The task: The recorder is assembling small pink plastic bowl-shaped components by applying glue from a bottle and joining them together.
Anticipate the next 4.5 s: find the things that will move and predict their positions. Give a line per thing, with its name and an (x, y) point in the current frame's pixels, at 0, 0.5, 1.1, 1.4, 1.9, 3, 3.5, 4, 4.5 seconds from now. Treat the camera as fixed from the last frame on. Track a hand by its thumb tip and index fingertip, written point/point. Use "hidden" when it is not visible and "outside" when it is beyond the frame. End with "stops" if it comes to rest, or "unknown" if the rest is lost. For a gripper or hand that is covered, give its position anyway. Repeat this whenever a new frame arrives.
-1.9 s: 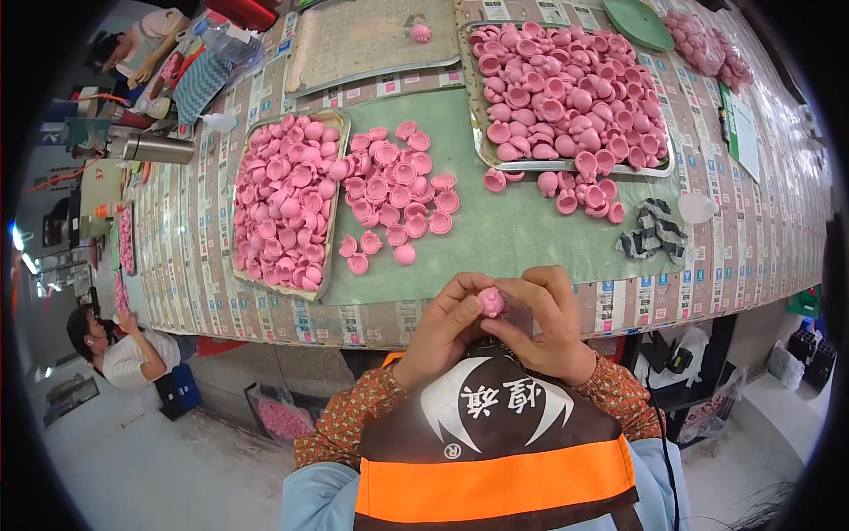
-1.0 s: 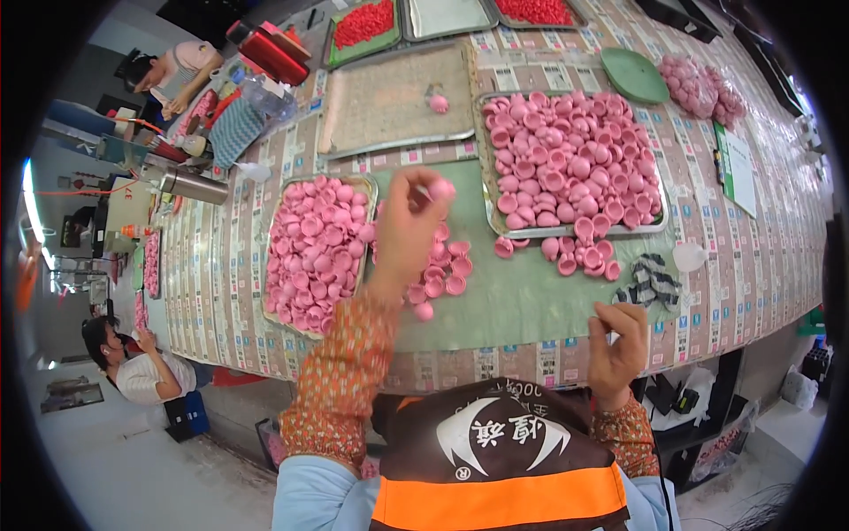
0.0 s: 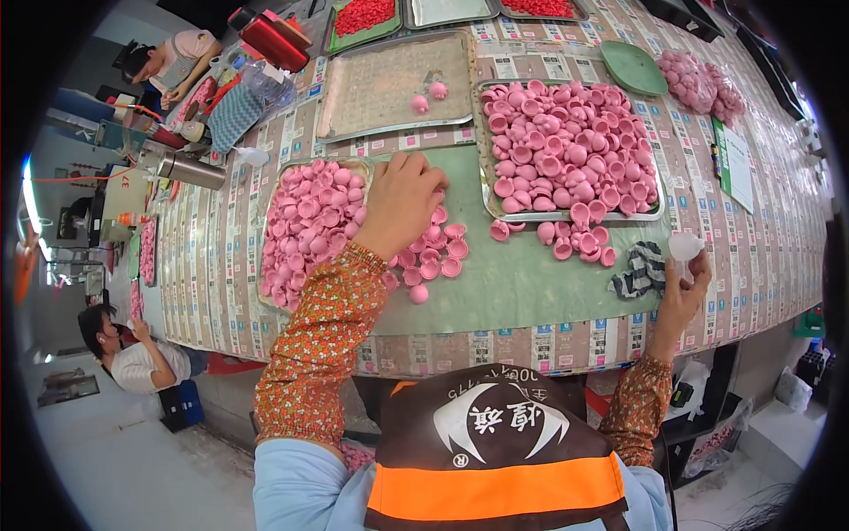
pink plastic half shell: (438, 194) (436, 222) (502, 341) (506, 351) (488, 336) (494, 344) (481, 339) (480, 326) (492, 336)
white glue bottle: (685, 247) (698, 264) (540, 334) (537, 335) (549, 383) (540, 383) (561, 369) (562, 374) (544, 376)
left hand: (440, 197)/(442, 186) (439, 225)/(444, 216) (499, 342)/(516, 329) (497, 352)/(513, 333) (475, 341)/(493, 314) (484, 351)/(501, 326) (472, 348)/(484, 317) (462, 329)/(489, 300) (471, 331)/(502, 320)
right hand: (676, 262)/(702, 248) (690, 255)/(701, 250) (512, 349)/(531, 311) (512, 350)/(530, 317) (542, 395)/(551, 363) (528, 395)/(535, 369) (544, 392)/(566, 349) (543, 399)/(564, 352) (527, 389)/(539, 360)

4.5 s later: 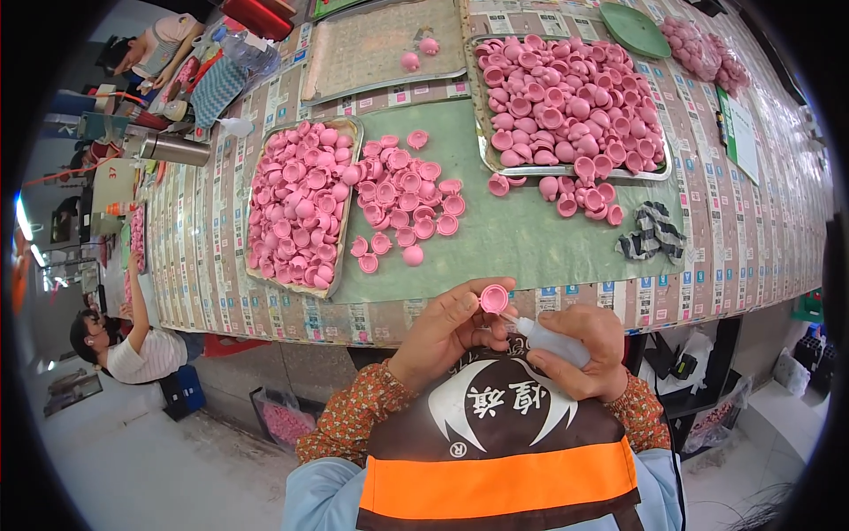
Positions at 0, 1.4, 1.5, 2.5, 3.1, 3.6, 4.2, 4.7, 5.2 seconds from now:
white glue bottle: (553, 341) (556, 344) (556, 344) (555, 346) (551, 341) (616, 281) (719, 237) (709, 230) (706, 230)
right hand: (533, 357)/(547, 324) (538, 359)/(548, 329) (538, 359)/(548, 329) (538, 358)/(549, 331) (534, 356)/(547, 326) (609, 296)/(621, 253) (713, 233)/(723, 228) (703, 230)/(714, 223) (710, 256)/(732, 245)

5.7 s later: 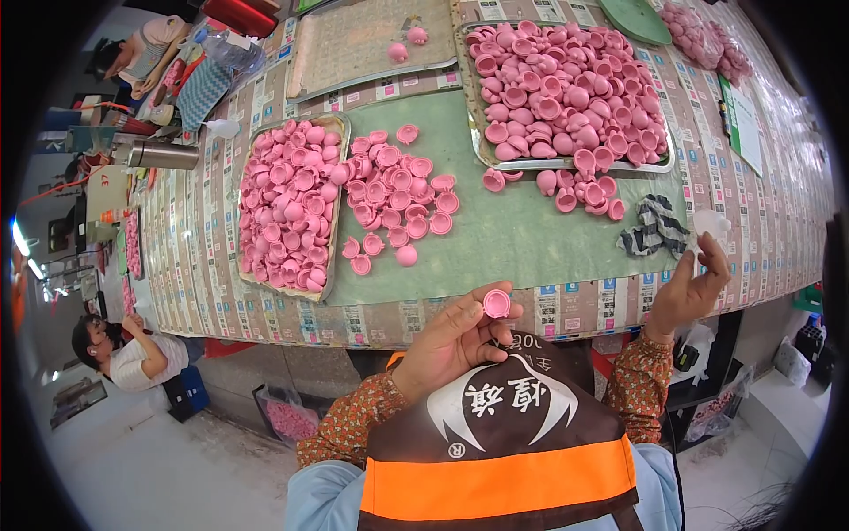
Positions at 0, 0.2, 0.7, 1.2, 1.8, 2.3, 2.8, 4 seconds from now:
black and white checkered cloth: (655, 227) (655, 227) (655, 227) (655, 227) (641, 227) (586, 277) (501, 299) hidden
pink plastic half shell: (616, 210) (616, 210) (610, 210) (602, 204) (615, 208) (615, 208) (615, 208) (600, 224)
right hand: (691, 252)/(709, 238) (663, 230)/(672, 208) (597, 216)/(607, 196) (601, 214)/(608, 194) (651, 222)/(659, 203) (605, 264)/(608, 252) (512, 321)/(504, 306) (606, 229)/(613, 223)

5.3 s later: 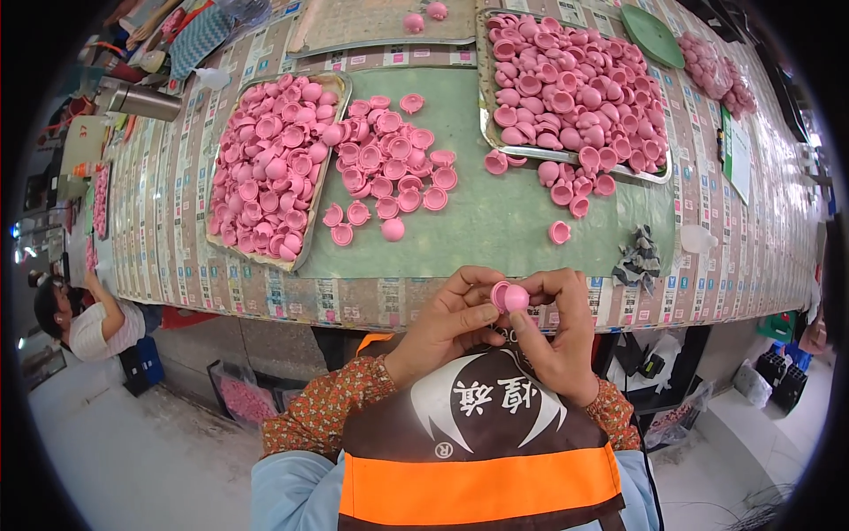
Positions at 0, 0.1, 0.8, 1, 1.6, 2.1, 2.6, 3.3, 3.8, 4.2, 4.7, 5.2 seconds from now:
pink plastic half shell: (516, 299) (515, 300) (513, 299) (512, 298) (511, 299) (512, 299) (513, 298) (498, 290) (500, 301) (499, 306) stops
left hand: (489, 306)/(498, 278) (491, 307)/(498, 279) (495, 310)/(500, 283) (495, 312)/(498, 283) (498, 315)/(500, 287) (499, 313)/(501, 287) (499, 310)/(509, 281) (494, 301)/(501, 275) (487, 318)/(490, 281) (487, 323)/(484, 291) (487, 317)/(485, 289) (487, 320)/(485, 297)
right hand: (524, 314)/(530, 289) (523, 315)/(528, 290) (515, 317)/(524, 290) (513, 317)/(523, 289) (512, 319)/(525, 292) (516, 314)/(525, 293) (512, 318)/(527, 291) (508, 307)/(514, 283) (501, 316)/(513, 283) (504, 318)/(509, 295) (502, 316)/(507, 287) (504, 317)/(504, 303)

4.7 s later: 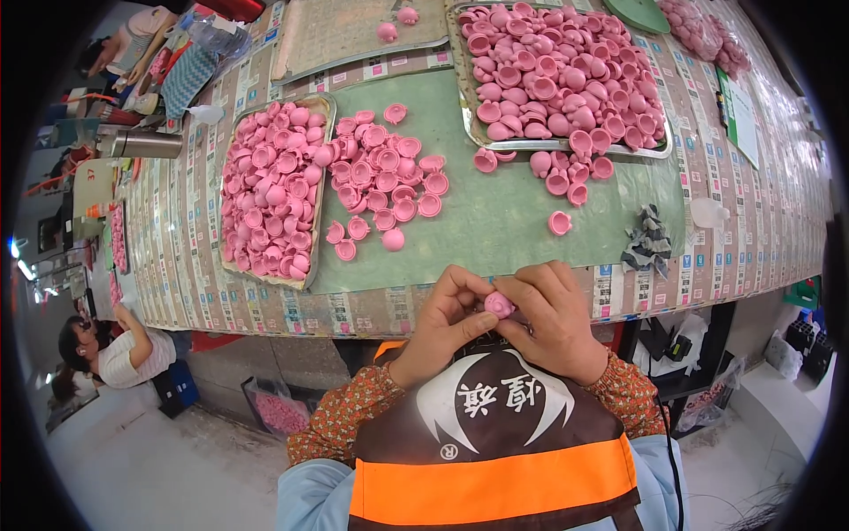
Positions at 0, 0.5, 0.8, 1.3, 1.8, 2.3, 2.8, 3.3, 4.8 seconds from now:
pink plastic half shell: (497, 305) (498, 311) (495, 310) (495, 309) (496, 307) (495, 306) (493, 304) (488, 286) (491, 285)
pink plastic half shell: (501, 305) (501, 311) (498, 310) (498, 309) (498, 307) (497, 305) (496, 304) (491, 286) (494, 285)
left hand: (492, 318)/(488, 289) (493, 320)/(490, 297) (490, 318)/(489, 296) (491, 318)/(490, 295) (491, 317)/(490, 295) (491, 317)/(490, 295) (491, 315)/(490, 293) (478, 292)/(483, 270) (475, 285)/(490, 277)
right hand: (508, 314)/(507, 286) (510, 316)/(507, 302) (508, 314)/(505, 301) (509, 315)/(505, 300) (509, 312)/(507, 299) (507, 313)/(506, 296) (507, 311)/(506, 295) (497, 303)/(502, 270) (494, 301)/(500, 271)

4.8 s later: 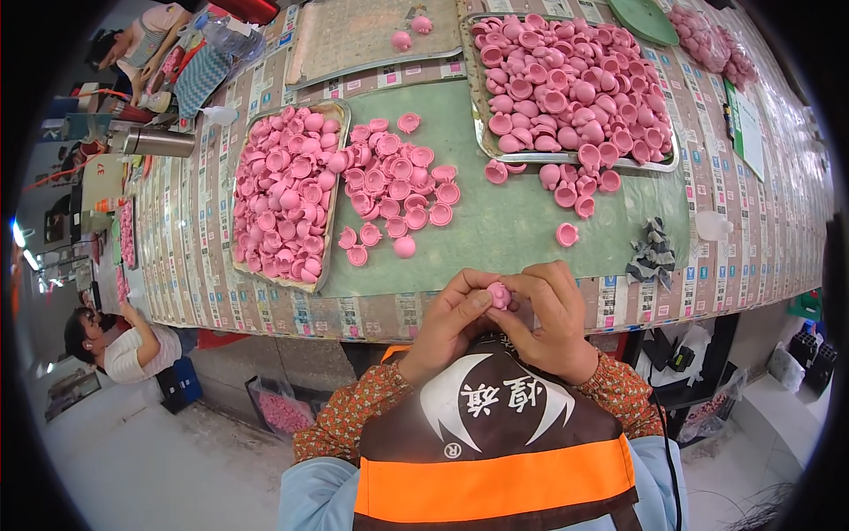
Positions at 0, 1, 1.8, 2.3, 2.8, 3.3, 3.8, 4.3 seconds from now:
pink plastic half shell: (497, 295) (507, 279) (506, 269) (377, 42) (383, 31) stops
white glue bottle: (712, 226) (712, 226) (712, 226) (712, 226) (712, 226) (710, 225) (698, 249) (563, 280)
pink plastic half shell: (500, 295) (510, 280) (509, 269) (379, 42) (385, 31) stops
pink plastic half shell: (447, 194) (447, 194) (447, 194) (447, 194) (447, 194) (448, 195) (449, 196) (511, 273)
left hand: (482, 294)/(496, 285) (486, 282)/(495, 274) (487, 274)/(493, 266) (387, 52)/(370, 44) (418, 110)/(414, 102) (476, 175)/(467, 162) (446, 194)/(452, 180) (507, 274)/(508, 256)
right hand: (500, 309)/(507, 280) (506, 298)/(515, 272) (506, 291)/(515, 264) (680, 267)/(706, 253) (695, 239)/(732, 233) (704, 217)/(713, 218) (695, 243)/(701, 221) (524, 293)/(555, 246)

